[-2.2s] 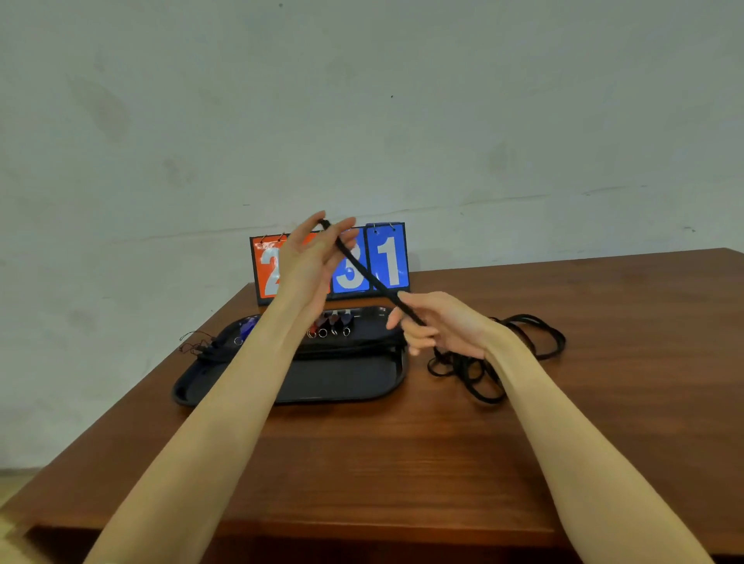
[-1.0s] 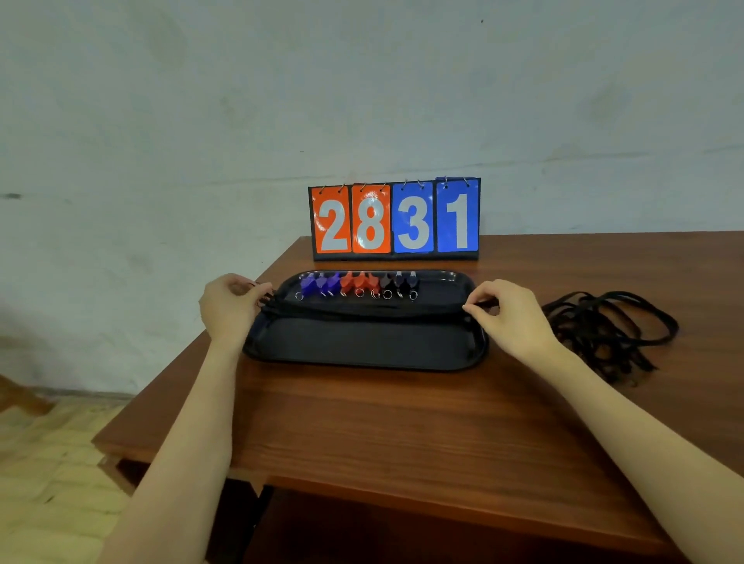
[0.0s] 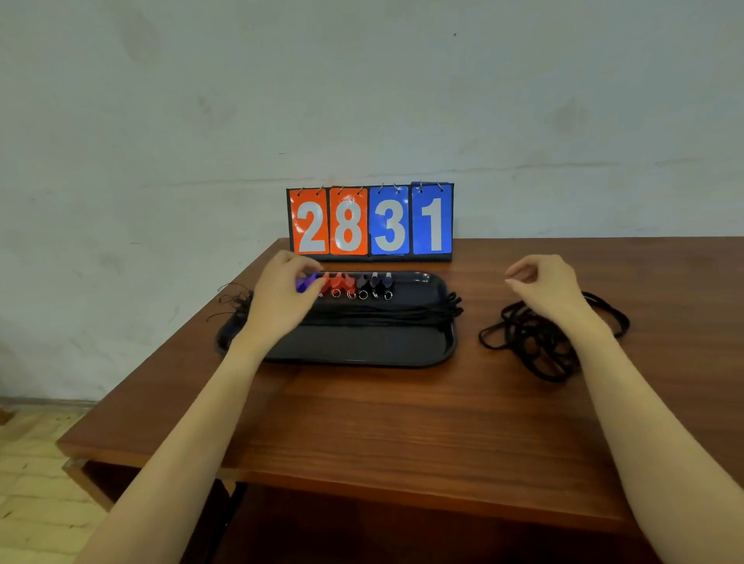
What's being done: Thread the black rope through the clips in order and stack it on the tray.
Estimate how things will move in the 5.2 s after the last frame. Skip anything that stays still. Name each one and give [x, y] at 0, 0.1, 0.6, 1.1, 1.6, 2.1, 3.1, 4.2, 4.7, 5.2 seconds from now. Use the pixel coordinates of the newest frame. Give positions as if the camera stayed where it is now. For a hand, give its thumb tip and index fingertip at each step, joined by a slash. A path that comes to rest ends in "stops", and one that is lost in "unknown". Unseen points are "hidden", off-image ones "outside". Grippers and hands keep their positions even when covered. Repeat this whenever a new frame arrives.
black rope: hidden hidden hidden [573, 336] [561, 316] [541, 267] [363, 274] [347, 324] hidden hidden
left hand: [323, 279]/[321, 267] [358, 273]/[359, 262] [540, 346]/[537, 338] [577, 369]/[584, 360] [530, 278]/[537, 271] [420, 229]/[425, 227] [240, 242]/[238, 241] [232, 289]/[224, 287] [391, 278]/[395, 268] [532, 331]/[529, 326]
right hand: [505, 279]/[502, 278] [517, 288]/[516, 287] [568, 291]/[569, 295] [591, 277]/[586, 275] [553, 255]/[519, 265] [557, 252]/[583, 293] [480, 273]/[482, 293] [442, 299]/[443, 290] [535, 291]/[537, 292] [572, 310]/[579, 320]

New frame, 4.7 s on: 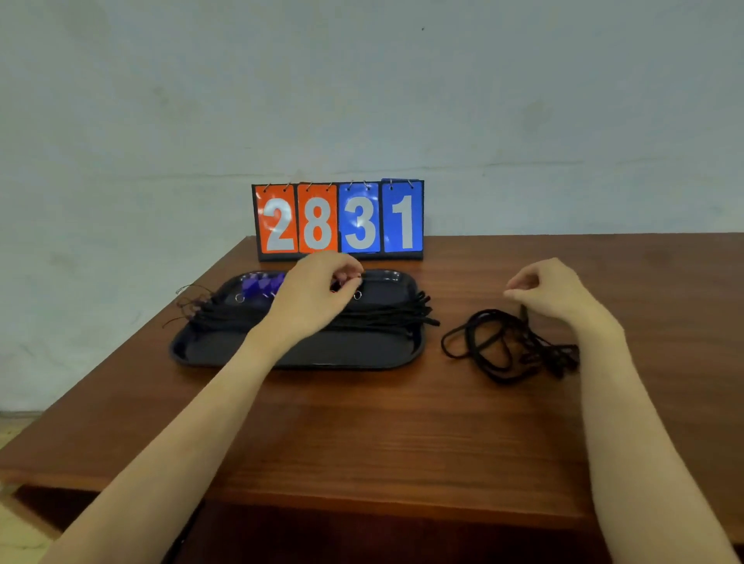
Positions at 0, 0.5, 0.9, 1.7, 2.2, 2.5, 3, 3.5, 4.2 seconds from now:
black rope: hidden hidden [544, 344] [492, 267] [453, 242] [383, 251] [307, 302] [308, 327] hidden
left hand: [358, 278]/[362, 267] [499, 330]/[497, 325] [531, 348]/[531, 348] [437, 238]/[448, 242] [312, 208]/[318, 208] [242, 220]/[244, 215] [180, 283]/[174, 276] [194, 304]/[193, 301] [208, 296]/[206, 297]
right hand: [503, 289]/[505, 290] [538, 307]/[545, 317] [548, 306]/[551, 316] [496, 258]/[513, 292] [529, 241]/[565, 272] [488, 267]/[483, 291] [419, 295]/[410, 293] [408, 318]/[401, 318] [495, 283]/[493, 281]

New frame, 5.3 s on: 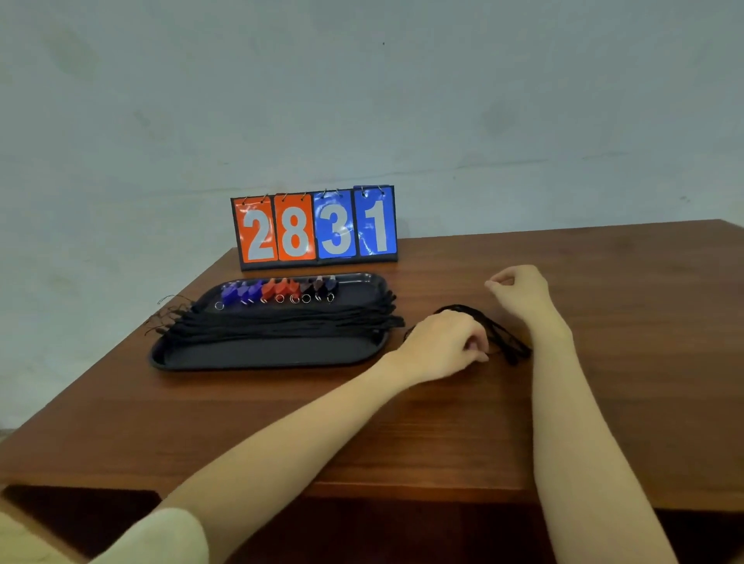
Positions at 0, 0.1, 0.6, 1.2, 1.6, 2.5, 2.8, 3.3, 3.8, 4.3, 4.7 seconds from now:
black rope: hidden [474, 322] [416, 306] [371, 259] [306, 276] [284, 337] hidden hidden hidden hidden hidden
black rope: hidden hidden hidden [396, 349] [396, 349] [396, 349] [396, 349] [396, 349] [436, 319] [423, 326] [385, 305]
left hand: [488, 354]/[484, 349] [477, 347]/[478, 349] [370, 250]/[377, 236] [262, 242]/[268, 237] [190, 253]/[187, 249] [172, 321]/[161, 317] [201, 287]/[192, 279] [384, 324]/[386, 325] [449, 355]/[445, 334] [426, 313]/[432, 312] [362, 251]/[371, 242]
right hand: [490, 279]/[487, 282] [488, 277]/[483, 278] [430, 298]/[402, 280] [435, 255]/[454, 281] [407, 277]/[401, 296] [367, 328]/[370, 328] [385, 300]/[386, 300] [460, 322]/[466, 320] [478, 314]/[481, 321] [470, 271]/[460, 286] [407, 253]/[376, 298]

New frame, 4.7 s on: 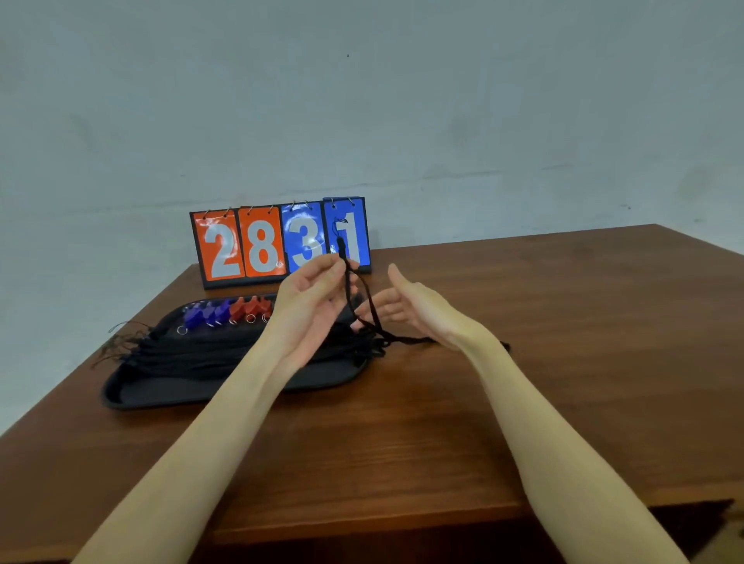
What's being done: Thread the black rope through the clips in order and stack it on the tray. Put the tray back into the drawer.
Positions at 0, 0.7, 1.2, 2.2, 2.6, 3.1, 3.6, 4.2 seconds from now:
black rope: [374, 326] [287, 285] [240, 349] hidden hidden hidden hidden hidden
black tray: [238, 351] [238, 351] [238, 351] [238, 351] [250, 351] [259, 348] [283, 377] [351, 512]
left hand: [343, 269]/[351, 258] [161, 258]/[168, 253] [119, 337]/[110, 337] [115, 368]/[107, 393] [117, 374]/[113, 390] [112, 375]/[116, 388] [98, 410]/[101, 432] outside
right hand: [388, 267]/[357, 315] [386, 283]/[399, 310] [346, 327]/[344, 331] [380, 307]/[384, 305] [354, 290]/[367, 294] [362, 296]/[365, 293] [400, 323]/[400, 325] [545, 448]/[535, 442]

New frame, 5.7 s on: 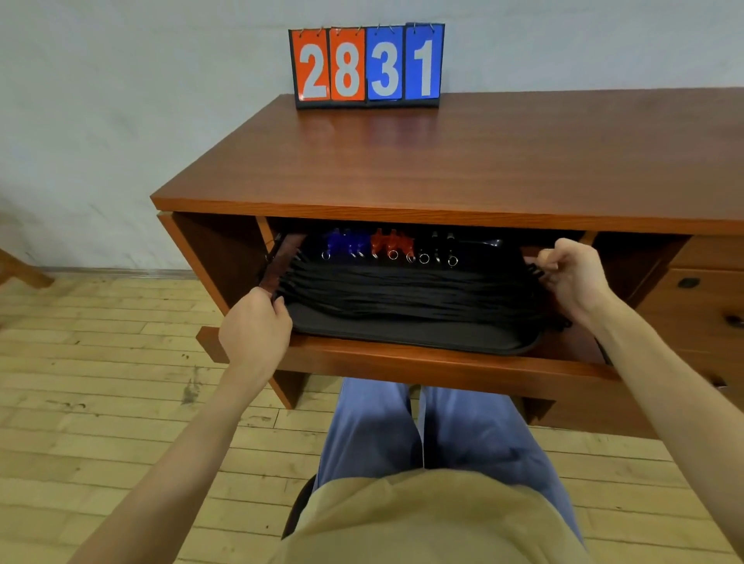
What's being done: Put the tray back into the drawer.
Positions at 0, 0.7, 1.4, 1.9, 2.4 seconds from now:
black tray: [407, 288] [402, 285] [411, 272] stops
wooden drawer: [413, 361] [413, 361] [410, 334] [412, 313] [414, 308]
left hand: [276, 293]/[272, 303] [275, 301]/[269, 307] [294, 304]/[276, 304] [328, 296]/[300, 286] [367, 288]/[284, 284]
right hand: [547, 261]/[567, 267] [488, 296]/[497, 285] [443, 370]/[446, 342] [445, 327]/[472, 297] [462, 301]/[560, 314]

